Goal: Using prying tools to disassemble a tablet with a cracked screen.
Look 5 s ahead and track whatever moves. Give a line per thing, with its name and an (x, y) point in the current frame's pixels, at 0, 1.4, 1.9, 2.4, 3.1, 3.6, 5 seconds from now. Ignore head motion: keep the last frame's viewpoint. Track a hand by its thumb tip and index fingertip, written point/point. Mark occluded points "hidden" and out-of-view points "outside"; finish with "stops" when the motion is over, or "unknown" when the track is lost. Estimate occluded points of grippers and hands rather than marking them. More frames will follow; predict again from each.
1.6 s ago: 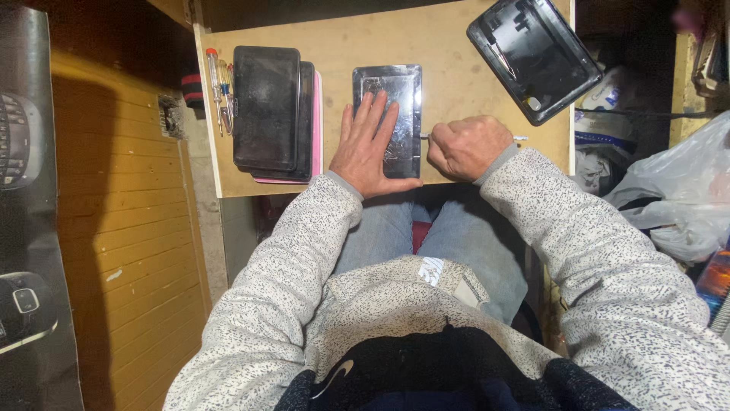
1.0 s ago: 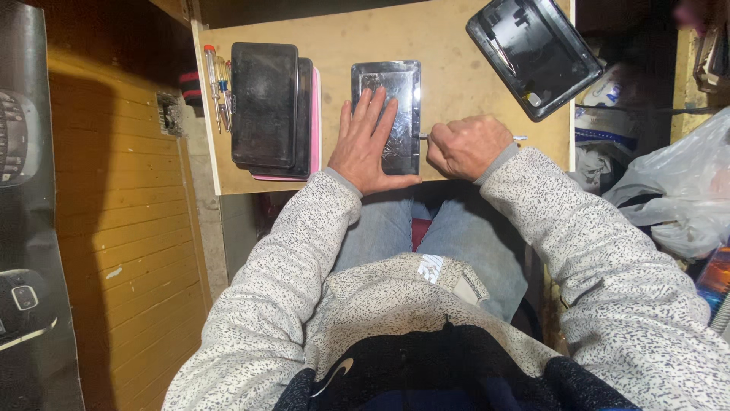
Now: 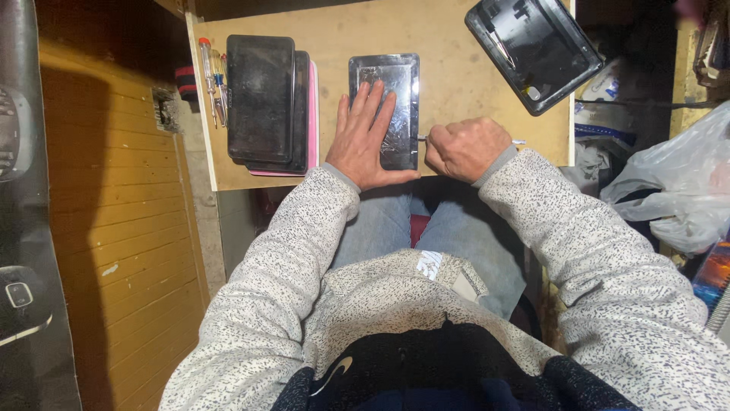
tablet with cracked screen: (383, 113) (385, 112) (385, 112) (389, 100) (391, 80) stops
thin metal prying tool: (470, 142) (465, 152) (470, 151) (477, 145) (480, 118) (481, 123) (478, 124)
left hand: (420, 177)/(394, 93) (417, 177)/(394, 95) (420, 179)/(397, 95) (417, 172)/(402, 90) (422, 149)/(405, 75) stops
right hand: (424, 146)/(446, 144) (430, 150)/(448, 155) (425, 156)/(446, 153) (429, 143)/(449, 140) (435, 119)/(453, 120) (435, 123)/(451, 123) (428, 128)/(449, 126)

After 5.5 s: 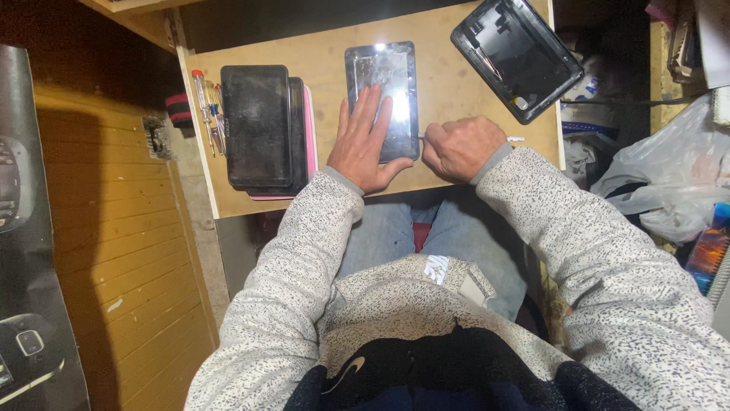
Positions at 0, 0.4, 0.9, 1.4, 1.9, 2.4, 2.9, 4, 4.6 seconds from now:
thin metal prying tool: (468, 138) (466, 141) (465, 145) (465, 151) (464, 156) (463, 159) (463, 159) (466, 162) (458, 175)
left hand: (415, 164)/(391, 99) (415, 164)/(391, 98) (415, 164)/(392, 98) (416, 164)/(391, 98) (415, 164)/(390, 98) (412, 163)/(391, 99) (414, 162)/(387, 99) (399, 171)/(417, 119) (401, 170)/(417, 119)
right hand: (419, 144)/(441, 142) (420, 146)/(443, 145) (423, 150)/(443, 148) (422, 156)/(443, 154) (423, 158)/(441, 156) (427, 154)/(444, 160) (428, 154)/(445, 160) (430, 153)/(445, 161) (428, 162)/(441, 169)

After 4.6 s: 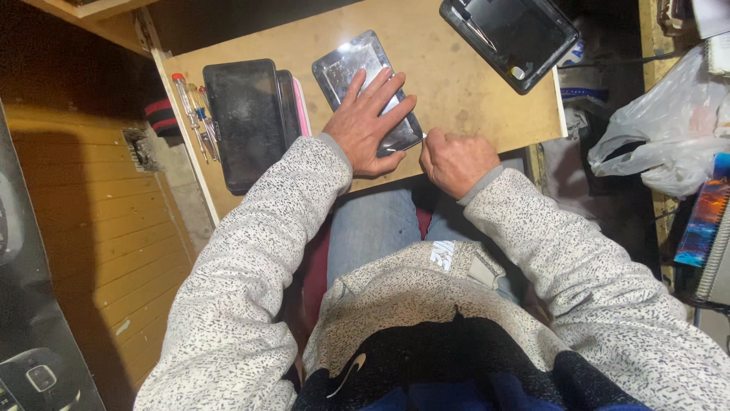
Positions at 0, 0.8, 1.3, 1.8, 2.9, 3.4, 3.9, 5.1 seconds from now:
thin metal prying tool: (460, 154) (470, 134) (487, 114) (485, 115) (477, 126) (474, 131) (472, 134) (469, 141)
left hand: (402, 155)/(413, 102) (373, 189)/(405, 88) (397, 173)/(410, 76) (410, 169)/(414, 80) stops
right hand: (428, 144)/(442, 150) (433, 128)/(449, 135) (442, 106)/(459, 112) (441, 109)/(458, 113) (437, 119)/(452, 123) (437, 123)/(453, 128) (437, 124)/(451, 130) (435, 130)/(451, 138)

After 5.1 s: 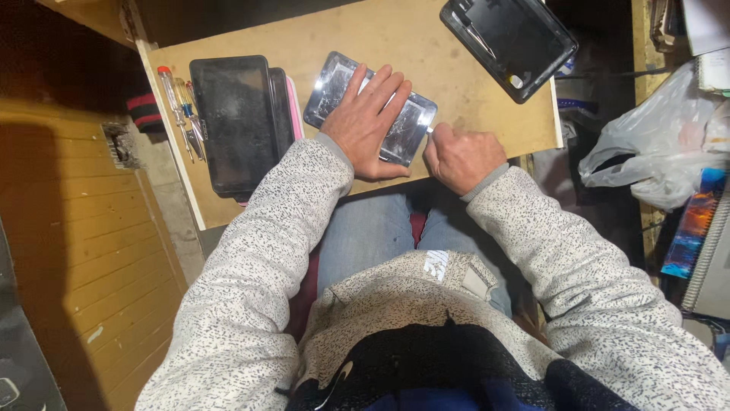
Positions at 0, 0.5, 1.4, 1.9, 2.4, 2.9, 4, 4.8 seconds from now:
thin metal prying tool: (465, 150) (463, 153) (483, 134) (485, 135) (484, 133) (485, 132) (482, 133) (477, 134)
left hand: (410, 176)/(409, 84) (410, 176)/(410, 85) (421, 175)/(427, 85) (409, 167)/(441, 106) (408, 170)/(443, 103) (404, 167)/(443, 114) (405, 164)/(439, 120) (405, 162)/(433, 122)
right hand: (432, 137)/(447, 145) (432, 142)/(446, 148) (413, 172)/(459, 136) (408, 172)/(456, 135) (408, 170)/(453, 133) (409, 169)/(453, 134) stops

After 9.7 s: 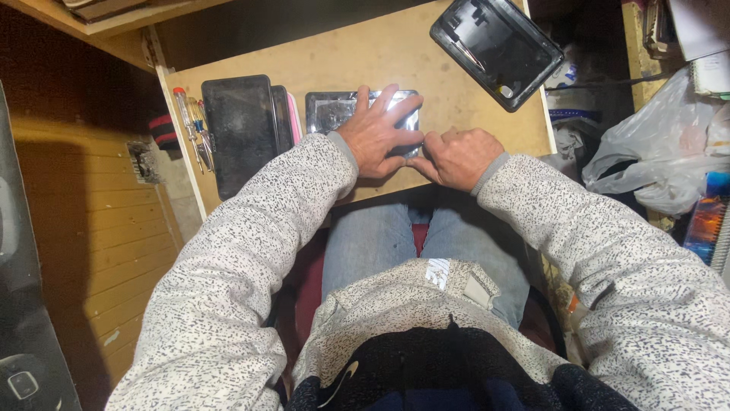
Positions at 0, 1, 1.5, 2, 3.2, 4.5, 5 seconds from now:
tablet with cracked screen: (364, 126) (361, 126) (360, 126) (360, 128) (374, 121) stops
thin metal prying tool: (464, 150) (462, 155) (464, 156) (465, 150) (462, 168) (482, 115) (466, 96)
left hand: (402, 160)/(426, 137) (404, 159)/(422, 138) (407, 157)/(420, 133) (389, 164)/(381, 90) (408, 150)/(388, 81) (419, 150)/(395, 74) (419, 151)/(391, 80)
right hand: (411, 163)/(438, 150) (415, 157)/(438, 153) (416, 155)/(439, 155) (417, 151)/(442, 151) (419, 165)/(444, 165) (457, 105)/(467, 111) (441, 84)/(454, 96)

